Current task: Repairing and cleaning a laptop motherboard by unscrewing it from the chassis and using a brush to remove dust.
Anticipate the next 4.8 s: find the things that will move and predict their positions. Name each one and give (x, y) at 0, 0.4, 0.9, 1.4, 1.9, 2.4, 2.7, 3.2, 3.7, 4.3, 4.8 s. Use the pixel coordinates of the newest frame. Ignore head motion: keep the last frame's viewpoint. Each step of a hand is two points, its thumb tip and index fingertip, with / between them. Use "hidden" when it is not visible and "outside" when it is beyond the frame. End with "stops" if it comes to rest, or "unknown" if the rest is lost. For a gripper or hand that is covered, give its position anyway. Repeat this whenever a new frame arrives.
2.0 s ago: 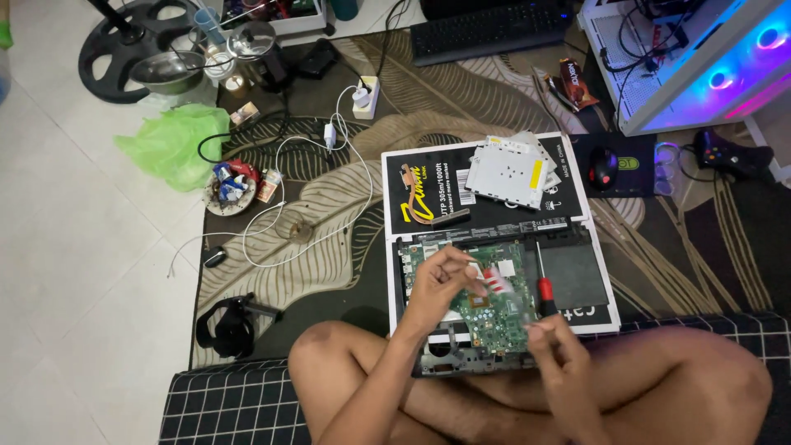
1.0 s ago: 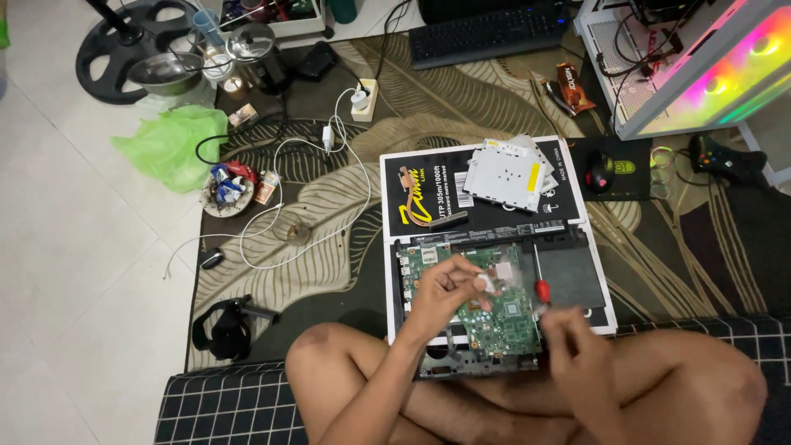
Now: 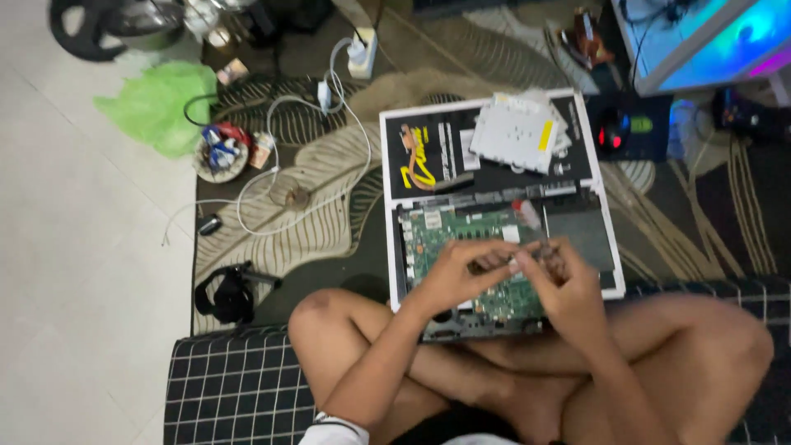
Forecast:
clear toothbrush with red and white bristles: (545, 250) (551, 250) (526, 261) (543, 262) (546, 270) (545, 265) (535, 271) (544, 275) (558, 241) (541, 237) (539, 246)
small wireless card with white label: (513, 261) (517, 257) (489, 238) (497, 242) (497, 245) (494, 244) (493, 249) (496, 251) (496, 246) (515, 248) (513, 258)
left hand: (517, 272)/(518, 249) (508, 263)/(498, 225) (487, 241)/(488, 229) (489, 250)/(491, 240) (494, 253)/(497, 243) (488, 250)/(491, 237) (485, 250)/(492, 238) (493, 254)/(496, 247) (490, 250)/(491, 246) (503, 254)/(517, 251) (512, 271)/(518, 254)
right hand: (521, 260)/(530, 259) (530, 250)/(528, 256) (531, 273)/(534, 262) (553, 274)/(557, 271) (559, 282)/(558, 279) (558, 279)/(555, 283) (548, 283)/(541, 283) (563, 290)/(552, 281) (576, 262)/(571, 251) (531, 250)/(520, 257) (529, 257)/(528, 264)

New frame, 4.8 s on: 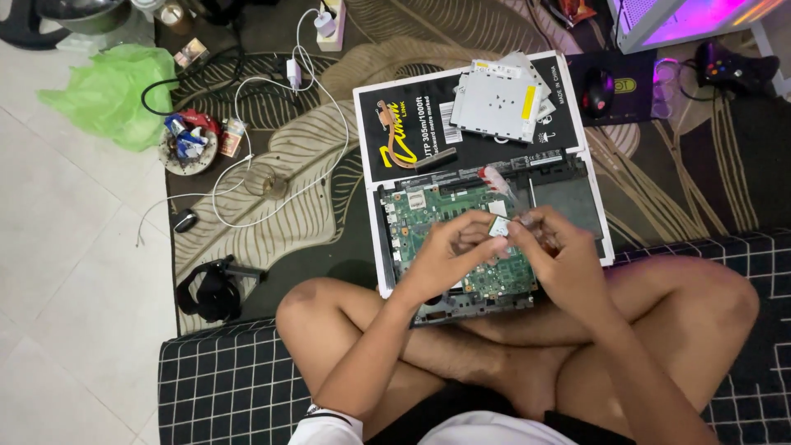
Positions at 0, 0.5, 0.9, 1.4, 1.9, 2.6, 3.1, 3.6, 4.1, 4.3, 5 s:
clear toothbrush with red and white bristles: (525, 214) (565, 219) (536, 245) (551, 239) (529, 216) (527, 212) (531, 235) (564, 215) (574, 206) (544, 233) (574, 204)
small wireless card with white label: (499, 227) (490, 220) (488, 222) (492, 222) (500, 228) (498, 219) (485, 214) (481, 209) (495, 220) (504, 247) (532, 218)
left hand: (498, 242)/(504, 223) (485, 230)/(491, 224) (482, 229)/(496, 225) (487, 232)/(494, 232) (504, 243)/(500, 224) (497, 226)/(505, 214) (484, 224)/(489, 203) (478, 220)/(480, 210) (486, 230)/(486, 220) (501, 239)/(508, 227) (503, 237)/(507, 216)
right hand: (515, 226)/(515, 233) (576, 231)/(583, 223) (548, 255)/(546, 249) (563, 248)/(557, 247) (511, 236)/(525, 220) (511, 228)/(522, 234) (544, 251)/(541, 235) (577, 233)/(577, 219) (584, 216)/(590, 208) (540, 251)/(537, 218) (551, 230)/(545, 222)

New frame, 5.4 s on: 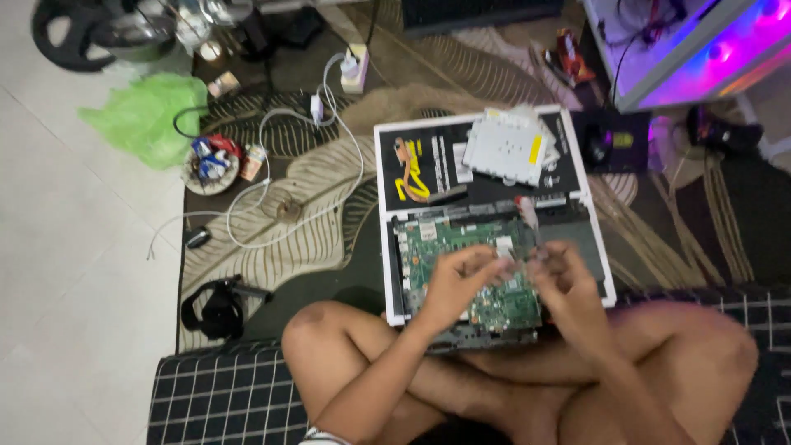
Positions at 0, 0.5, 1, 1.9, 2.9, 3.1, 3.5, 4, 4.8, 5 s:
clear toothbrush with red and white bristles: (539, 247) (539, 272) (547, 263) (541, 254) (550, 259) (537, 275) (555, 255) (537, 275) (549, 268) (541, 275)
small wireless card with white label: (510, 261) (484, 246) (488, 247) (494, 255) (491, 260) (494, 260) (494, 263) (497, 259) (509, 275) (511, 284)
left hand: (505, 263)/(505, 259) (485, 249)/(488, 255) (490, 251)/(492, 260) (496, 259)/(495, 269) (493, 261)/(493, 265) (498, 264)/(502, 266) (496, 265)/(498, 272) (496, 269)/(503, 258) (506, 283)/(507, 276) (508, 293)/(511, 282)
right hand: (532, 267)/(539, 253) (550, 276)/(543, 283) (553, 273)/(549, 277) (549, 270)/(534, 246) (555, 273)/(542, 263) (539, 284)/(524, 270) (558, 264)/(547, 249) (535, 290)/(524, 264) (538, 279)/(540, 238) (521, 287)/(523, 281)

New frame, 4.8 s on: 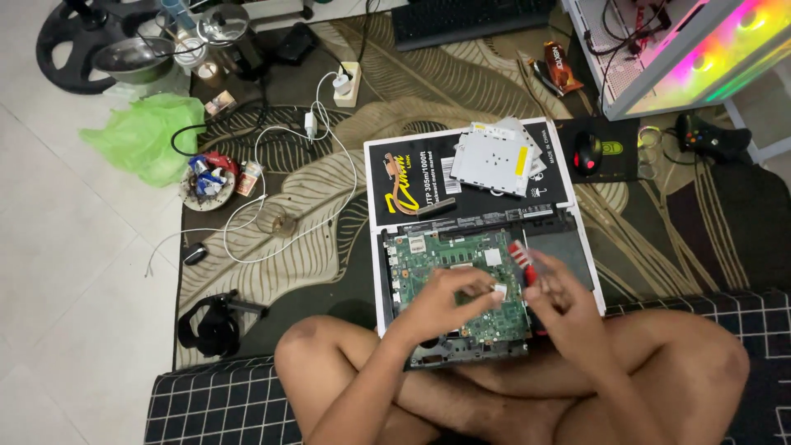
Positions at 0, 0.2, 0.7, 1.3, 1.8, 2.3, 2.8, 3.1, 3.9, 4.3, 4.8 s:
clear toothbrush with red and white bristles: (541, 284) (533, 291) (534, 289) (519, 288) (538, 283) (539, 284) (543, 281) (543, 295) (552, 291) (533, 305) (550, 285)
small wireless card with white label: (499, 292) (502, 300) (502, 278) (478, 267) (483, 272) (488, 277) (485, 274) (487, 275) (495, 291) (496, 294) (502, 298)
left hand: (497, 300)/(497, 293) (499, 310)/(502, 298) (495, 279)/(498, 267) (478, 270)/(479, 274) (479, 278)/(482, 275) (486, 281)/(489, 283) (482, 278)/(486, 279) (483, 276)/(488, 279) (492, 294)/(492, 296) (488, 297)/(494, 295) (499, 305)/(499, 303)
right hand: (530, 295)/(531, 254) (513, 303)/(516, 297) (511, 290)/(507, 284) (520, 289)/(518, 289) (537, 292)/(534, 289) (536, 293)/(531, 289) (537, 289)/(535, 286) (540, 306)/(535, 295) (548, 300)/(543, 289) (533, 316)/(525, 310) (547, 293)/(537, 285)

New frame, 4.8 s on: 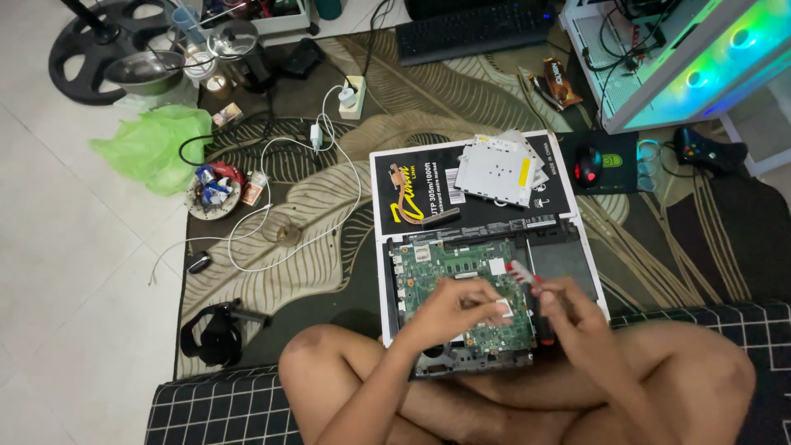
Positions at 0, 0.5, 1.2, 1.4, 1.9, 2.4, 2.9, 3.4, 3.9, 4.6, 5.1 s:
clear toothbrush with red and white bristles: (550, 294) (540, 303) (538, 298) (534, 291) (545, 279) (535, 284) (526, 283) (518, 291) (543, 278) (520, 290) (513, 297)
small wireless card with white label: (503, 307) (508, 310) (512, 302) (512, 289) (491, 289) (493, 294) (482, 287) (473, 279) (492, 300) (497, 296) (485, 293)
left hand: (501, 313)/(500, 312) (508, 323)/(504, 320) (502, 303)/(507, 291) (507, 297)/(504, 289) (486, 294)/(485, 290) (486, 298)/(486, 297) (477, 294)/(476, 290) (468, 287)/(473, 284) (485, 305)/(483, 301) (493, 299)/(489, 288) (484, 293)/(477, 293)
right hand: (547, 301)/(538, 294) (519, 319)/(515, 316) (523, 315)/(522, 302) (522, 297)/(522, 294) (557, 292)/(559, 287) (547, 292)/(552, 295) (543, 299)/(542, 295) (531, 308)/(527, 299) (553, 287)/(547, 278) (505, 299)/(505, 294) (516, 310)/(525, 310)

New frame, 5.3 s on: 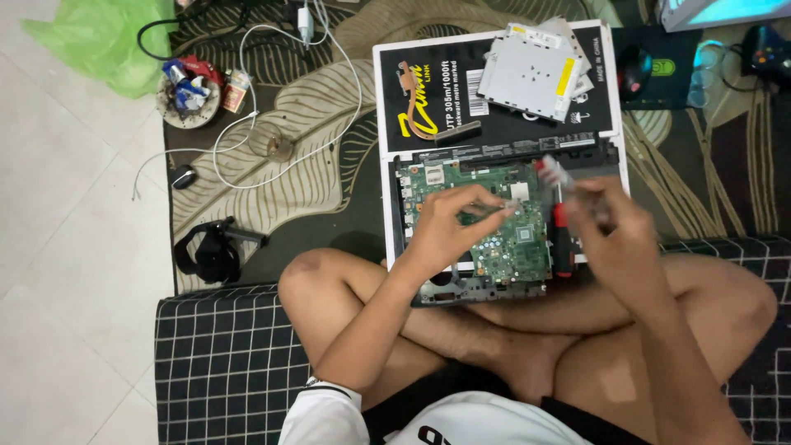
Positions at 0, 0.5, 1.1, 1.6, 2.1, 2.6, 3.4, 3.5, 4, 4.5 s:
clear toothbrush with red and white bristles: (581, 198) (486, 117) (589, 187) (596, 202) stops
small wireless card with white label: (510, 205) (472, 130) (452, 115) stops
red and black screwdriver: (560, 220) (560, 220) (560, 220) (560, 220) (649, 203) (581, 168) (574, 165) (573, 166) (547, 166) (541, 162)
left hand: (506, 217)/(504, 210) (411, 153)/(410, 127) (417, 149)/(410, 132) (373, 173)/(359, 157) (394, 169)/(369, 134) (398, 169)/(377, 136) stops
right hand: (572, 210)/(578, 191) (480, 130)/(482, 131) (603, 217)/(607, 192) (539, 259)/(584, 255) (697, 218)/(721, 209) (580, 177)/(640, 139) (575, 173)/(628, 140) (574, 173)/(627, 139) (541, 154)/(586, 147) (579, 175)/(564, 147)

